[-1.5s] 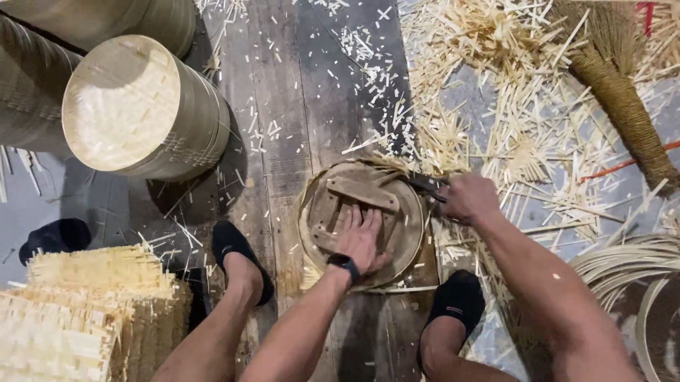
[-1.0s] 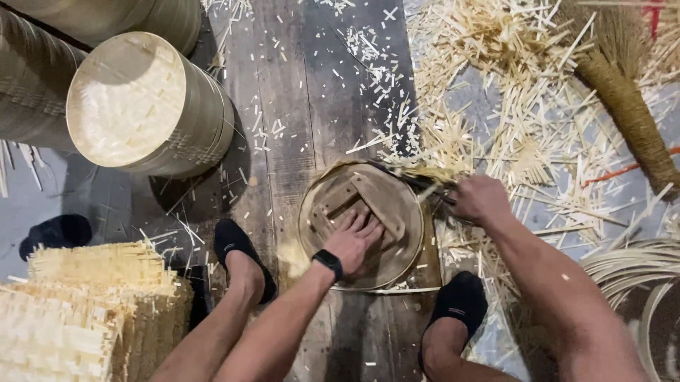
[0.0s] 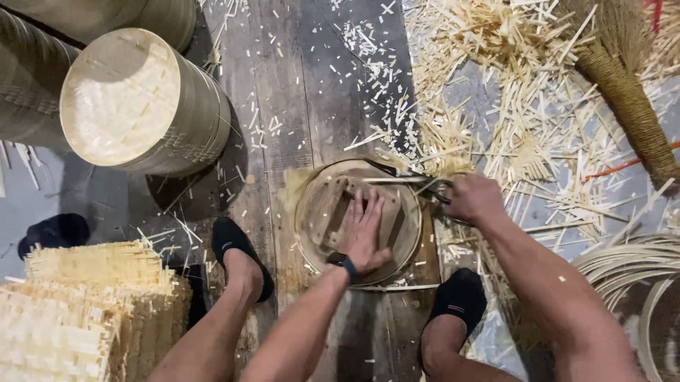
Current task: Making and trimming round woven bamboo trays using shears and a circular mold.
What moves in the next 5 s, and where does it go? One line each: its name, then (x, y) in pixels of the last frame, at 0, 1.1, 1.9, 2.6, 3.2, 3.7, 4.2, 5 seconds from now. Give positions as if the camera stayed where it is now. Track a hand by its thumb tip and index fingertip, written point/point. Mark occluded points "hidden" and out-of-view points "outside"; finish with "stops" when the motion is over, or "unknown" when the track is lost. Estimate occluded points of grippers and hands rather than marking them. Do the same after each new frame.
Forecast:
black metal shears: (419, 183) (439, 182) (410, 176) (433, 177) (513, 176) stops
round wooden mold: (358, 221) (354, 218) (362, 219) (364, 223) (371, 230) (369, 228) (373, 219) (377, 208)
round woven bamboo tray: (358, 223) (354, 220) (362, 221) (365, 226) (369, 235) (367, 232) (374, 221) (376, 207)
left hand: (387, 250)/(379, 193) (392, 241)/(367, 201) (376, 257)/(382, 219) (352, 275)/(381, 241) (399, 165)/(395, 166) (368, 156)/(359, 161) (312, 214)/(309, 217) (339, 249)/(326, 243)
right hand: (444, 198)/(464, 193) (461, 200)/(474, 202) (441, 195)/(459, 184) (455, 189)/(468, 189) (436, 227)/(439, 229) (422, 234)/(426, 243) (433, 234)/(435, 234) (358, 247)/(379, 214)

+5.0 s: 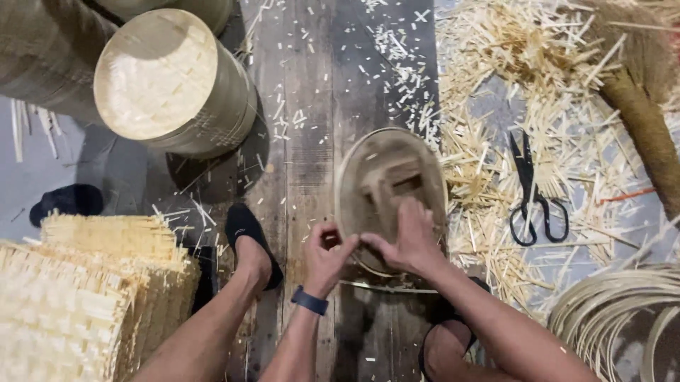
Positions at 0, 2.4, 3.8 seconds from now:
round wooden mold: (393, 202) (371, 202) (355, 196)
round woven bamboo tray: (389, 204) (288, 1) (288, 1)
woven bamboo mat: (62, 313) (62, 313) (398, 201)
right hand: (372, 237)/(395, 207) (422, 235)/(415, 245) (368, 232)/(373, 198)

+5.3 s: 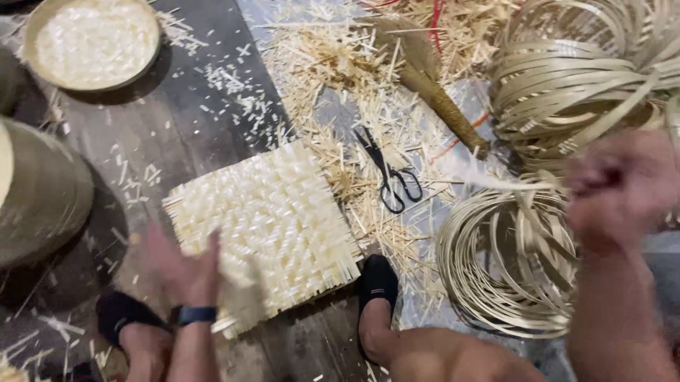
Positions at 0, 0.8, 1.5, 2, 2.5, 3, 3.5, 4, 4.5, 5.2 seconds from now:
woven bamboo mat: (263, 233) (263, 233) (263, 233) (263, 233) (263, 233) (263, 233) (263, 233) (263, 233) (260, 215) (273, 226)
thin bamboo hoop: (521, 180) (277, 198) (294, 242) (258, 188) (268, 221) (271, 221) (270, 220) (273, 223) (266, 219) (276, 229)
left hand: (218, 235)/(166, 229) (155, 219)/(172, 237) (194, 201)/(197, 226) (138, 221)/(167, 213) (195, 254)/(189, 247) (206, 261)/(198, 256) (208, 261)/(202, 253) (209, 211)/(195, 202) (228, 164)/(228, 161) (233, 163)/(234, 174)
right hand: (615, 157)/(600, 175) (329, 139)/(318, 122) (306, 153)/(332, 170) (314, 142)/(307, 147) (318, 191)/(321, 186) (321, 194)/(325, 187) (320, 193)/(325, 188) (288, 236)/(289, 205) (251, 195)/(244, 179) (277, 155)/(288, 171)

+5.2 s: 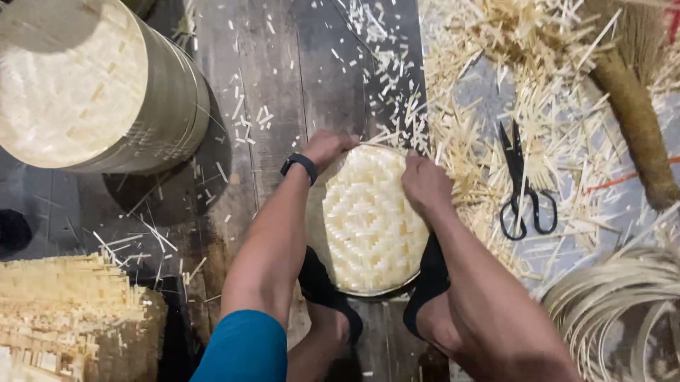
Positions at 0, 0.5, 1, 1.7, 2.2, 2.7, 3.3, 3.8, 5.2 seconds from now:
black metal shears: (521, 184) (521, 184) (521, 184) (521, 184) (521, 184) (507, 223) (451, 206) stops
round wooden mold: hidden hidden hidden (372, 206) (372, 234) (367, 223) (365, 231) stops
woven bamboo mat: (370, 219) (363, 222) (367, 169) (367, 184) (368, 233) (363, 222) (361, 230) stops
thin bamboo hoop: (370, 220) (364, 224) (366, 171) (367, 189) (368, 232) (363, 221) (361, 229) stops
left hand: (355, 138)/(350, 148) (314, 158)/(312, 170) (267, 166)/(267, 168) (258, 201)/(277, 199) (335, 208)/(299, 199) (406, 243)/(395, 196) (397, 260)/(402, 214) (377, 277)/(408, 235) (395, 283)/(379, 228)
right hand: (410, 152)/(411, 169) (414, 151)/(413, 167) (542, 134)/(567, 145) (490, 195)/(453, 198) (510, 216)/(519, 209) (488, 253)/(508, 247) (467, 227)/(487, 222) (459, 226)/(480, 207) (462, 230)/(487, 227)

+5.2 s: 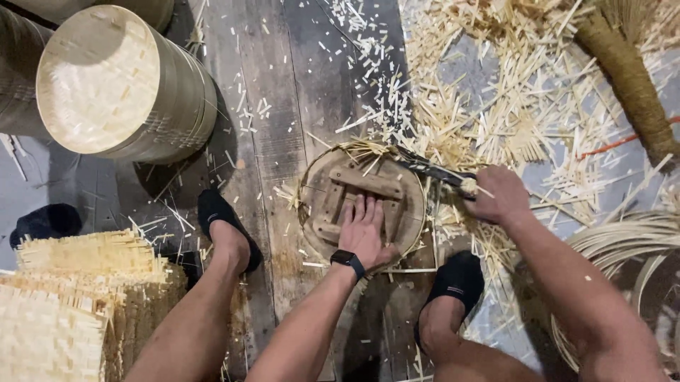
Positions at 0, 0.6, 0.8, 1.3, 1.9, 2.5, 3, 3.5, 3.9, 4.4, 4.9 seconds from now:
black metal shears: (438, 173) (472, 166) (469, 185) (440, 169) (417, 162) (418, 163) (423, 163) (423, 159) (411, 158) (425, 188) (409, 163)
left hand: (395, 248)/(377, 199) (388, 249)/(380, 204) (383, 195)/(340, 180) (400, 207)/(353, 166) (392, 226)/(371, 169) (375, 242)/(383, 189) (397, 216)/(359, 180) (385, 236)/(369, 191) (368, 235)/(373, 200) (364, 249)/(373, 207) (363, 239)/(376, 212)
right hand: (459, 196)/(484, 191) (492, 195)/(517, 176) (487, 207)/(512, 197) (463, 182)/(480, 184) (441, 177)/(465, 171) (442, 176)/(460, 173) (448, 183)/(466, 173) (452, 174)/(471, 178) (440, 173)/(454, 175) (446, 211)/(465, 206) (435, 180)/(459, 179)

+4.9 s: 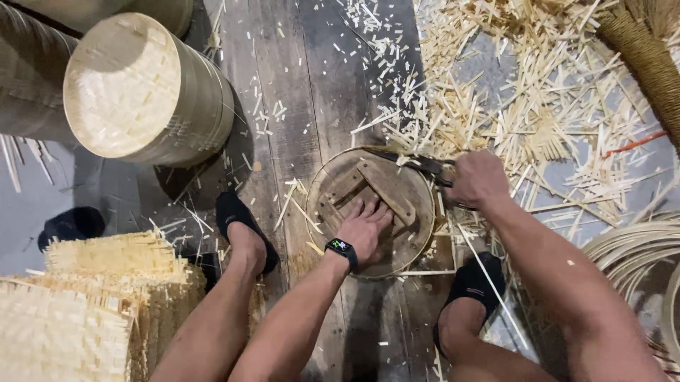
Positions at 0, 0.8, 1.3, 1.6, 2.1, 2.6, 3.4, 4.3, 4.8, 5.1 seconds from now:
black metal shears: (423, 164) (501, 132) (518, 208) (512, 152) (505, 162) stops
round wooden mold: (370, 211) (371, 212) (370, 215) (373, 220) (374, 216) (369, 223) (381, 198) (503, 207) (425, 204) (413, 200)
woven bamboo mat: (370, 213) (372, 213) (378, 212) (383, 215) (384, 209) (367, 223) (373, 204) (354, 203) outside outside
thin bamboo hoop: (370, 212) (372, 212) (379, 211) (383, 214) (385, 208) (367, 222) (373, 202) (354, 203) outside outside
left hand: (375, 241)/(388, 213) (372, 248)/(382, 234) (397, 158)/(398, 151) (415, 161)/(406, 156) (416, 166)/(403, 164) (322, 183)/(319, 182) (341, 242)/(336, 242) (337, 246)/(342, 242) (266, 222)/(258, 168) (206, 258)/(190, 205)
right hand: (449, 182)/(474, 181) (510, 166)/(526, 170) (544, 215)/(559, 216) (511, 181)/(536, 185) (429, 223)/(433, 225) (424, 245)/(427, 245) (439, 226)/(445, 224) (554, 224)/(530, 211) (481, 199)/(447, 188) (482, 192)/(455, 184)

